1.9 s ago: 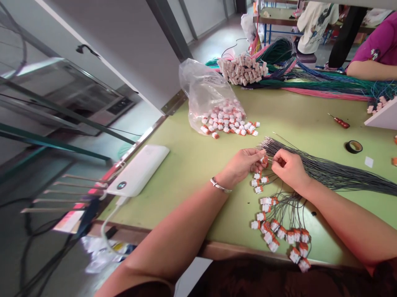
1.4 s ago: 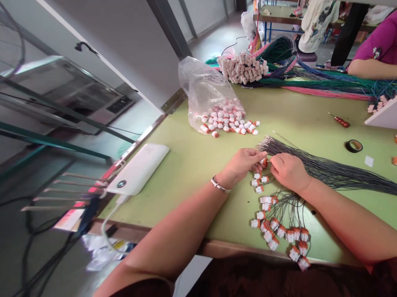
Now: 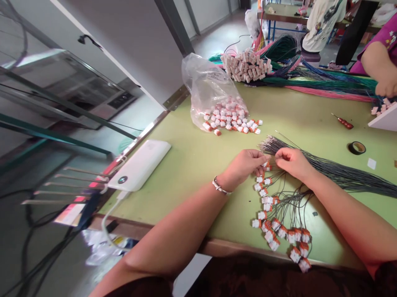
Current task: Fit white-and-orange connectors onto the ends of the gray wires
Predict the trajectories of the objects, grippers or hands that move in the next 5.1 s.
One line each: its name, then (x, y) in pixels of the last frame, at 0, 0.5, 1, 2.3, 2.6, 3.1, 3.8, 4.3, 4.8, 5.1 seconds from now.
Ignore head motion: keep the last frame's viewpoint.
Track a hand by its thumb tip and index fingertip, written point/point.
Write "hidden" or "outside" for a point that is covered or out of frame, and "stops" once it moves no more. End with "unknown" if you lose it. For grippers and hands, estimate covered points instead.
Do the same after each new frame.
white-and-orange connector: (267, 164) (267, 174) stops
white-and-orange connector: hidden hidden hidden hidden hidden (212, 124) (263, 151) (265, 154) (268, 154) (268, 155)
left hand: (272, 158)/(268, 165) (267, 161)/(267, 154) (265, 154)/(266, 152) (256, 153)/(259, 155) (261, 159)/(263, 162) (226, 134)/(232, 129) (263, 150)/(263, 148) (264, 154)/(267, 151) (268, 158)/(267, 155) (271, 158)/(269, 156)
right hand: (277, 161)/(276, 162) (272, 160)/(274, 162) (271, 161)/(272, 160) (273, 153)/(276, 156) (272, 153)/(272, 151) (271, 156)/(272, 161) (276, 154)/(278, 158) (275, 153)/(281, 159) (275, 156)/(281, 159) (274, 158)/(278, 160)

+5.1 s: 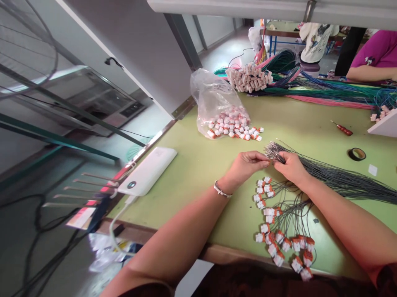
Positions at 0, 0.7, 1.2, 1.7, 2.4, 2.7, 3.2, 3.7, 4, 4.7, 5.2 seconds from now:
white-and-orange connector: (269, 161) (269, 162) (269, 165) (264, 168) (264, 168) (264, 168) (264, 168) hidden hidden hidden hidden
white-and-orange connector: hidden hidden hidden (255, 135) (265, 153) (267, 156) (267, 156) (270, 159) (270, 160) (267, 167) (262, 172)
left hand: (271, 164)/(269, 162) (271, 164)/(268, 162) (273, 165)/(268, 164) (258, 144)/(263, 143) (266, 153)/(268, 154) (268, 153)/(269, 157) (270, 156)/(270, 158) (273, 158)/(272, 162) (271, 159)/(272, 162) (266, 164)/(266, 167) (249, 144)/(251, 143)
right hand: (274, 164)/(279, 166) (274, 163)/(278, 166) (273, 165)/(277, 167) (277, 154)/(280, 157) (278, 156)/(283, 160) (277, 160)/(281, 162) (277, 161)/(277, 160) (277, 163)/(278, 163) (278, 163)/(279, 163) (277, 155)/(277, 152) (274, 157)/(279, 160)

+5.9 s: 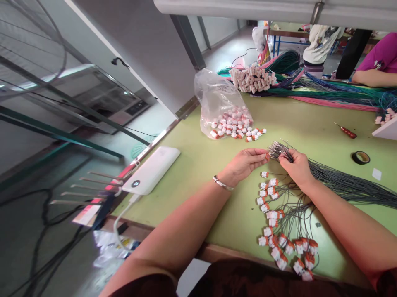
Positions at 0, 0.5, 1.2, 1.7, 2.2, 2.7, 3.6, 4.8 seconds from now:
white-and-orange connector: (267, 156) (269, 158) (272, 160) (272, 160) (273, 160) (273, 160) stops
left hand: (265, 157)/(267, 154) (267, 159)/(267, 156) (271, 164)/(269, 163) (272, 165)/(269, 162) (273, 167)/(270, 164) (274, 164)/(271, 161) (274, 162)/(270, 160) (277, 167)/(275, 166)

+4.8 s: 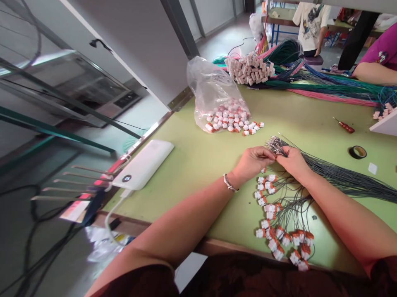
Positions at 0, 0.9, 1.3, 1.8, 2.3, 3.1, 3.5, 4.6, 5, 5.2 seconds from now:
white-and-orange connector: (273, 157) (264, 154) (263, 166) (262, 166) (262, 166) (262, 166) (262, 166) hidden hidden hidden
white-and-orange connector: hidden hidden hidden (244, 130) (244, 137) (265, 152) (267, 153) (269, 154) stops
left hand: (274, 161)/(273, 160) (264, 156)/(262, 158) (265, 156)/(265, 160) (247, 135)/(252, 134) (243, 141)/(248, 142) (266, 150)/(265, 152) (270, 152)/(264, 152) (272, 152)/(266, 154) (276, 152)/(269, 154) (273, 151)/(266, 153)

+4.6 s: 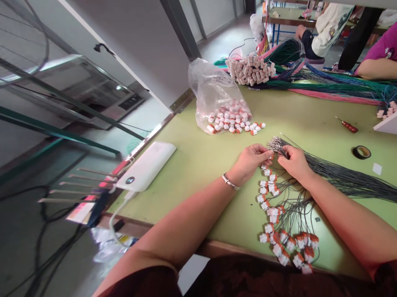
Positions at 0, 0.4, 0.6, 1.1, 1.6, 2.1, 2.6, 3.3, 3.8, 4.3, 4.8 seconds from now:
white-and-orange connector: (271, 155) (273, 156) (272, 155) (270, 168) (263, 165) stops
white-and-orange connector: hidden hidden hidden hidden (252, 133) (249, 141) (254, 149) (270, 154) stops
left hand: (274, 152)/(268, 154) (278, 153)/(271, 155) (275, 152)/(268, 154) (276, 168)/(269, 167) (255, 139)/(258, 142) (246, 143)/(252, 145) (256, 150)/(256, 152) (268, 156)/(273, 152) (270, 155)/(271, 152) stops

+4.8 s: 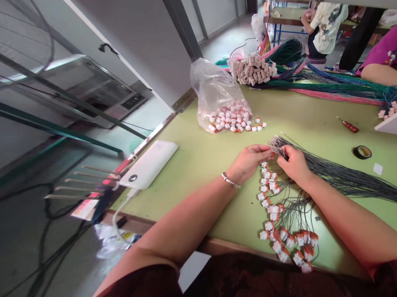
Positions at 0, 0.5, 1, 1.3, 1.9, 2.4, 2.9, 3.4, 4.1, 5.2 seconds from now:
white-and-orange connector: hidden hidden (250, 123) (246, 126) (269, 152) (270, 154) (270, 153) (272, 154) (272, 154) (275, 157)
left hand: (273, 154)/(271, 151) (272, 160)/(274, 158) (259, 131)/(256, 127) (249, 133)/(250, 132) (268, 154)/(272, 149) (270, 154)/(273, 152) (268, 153)/(272, 150) (273, 155)/(270, 153) (272, 151)/(269, 153) (276, 155)/(271, 155)

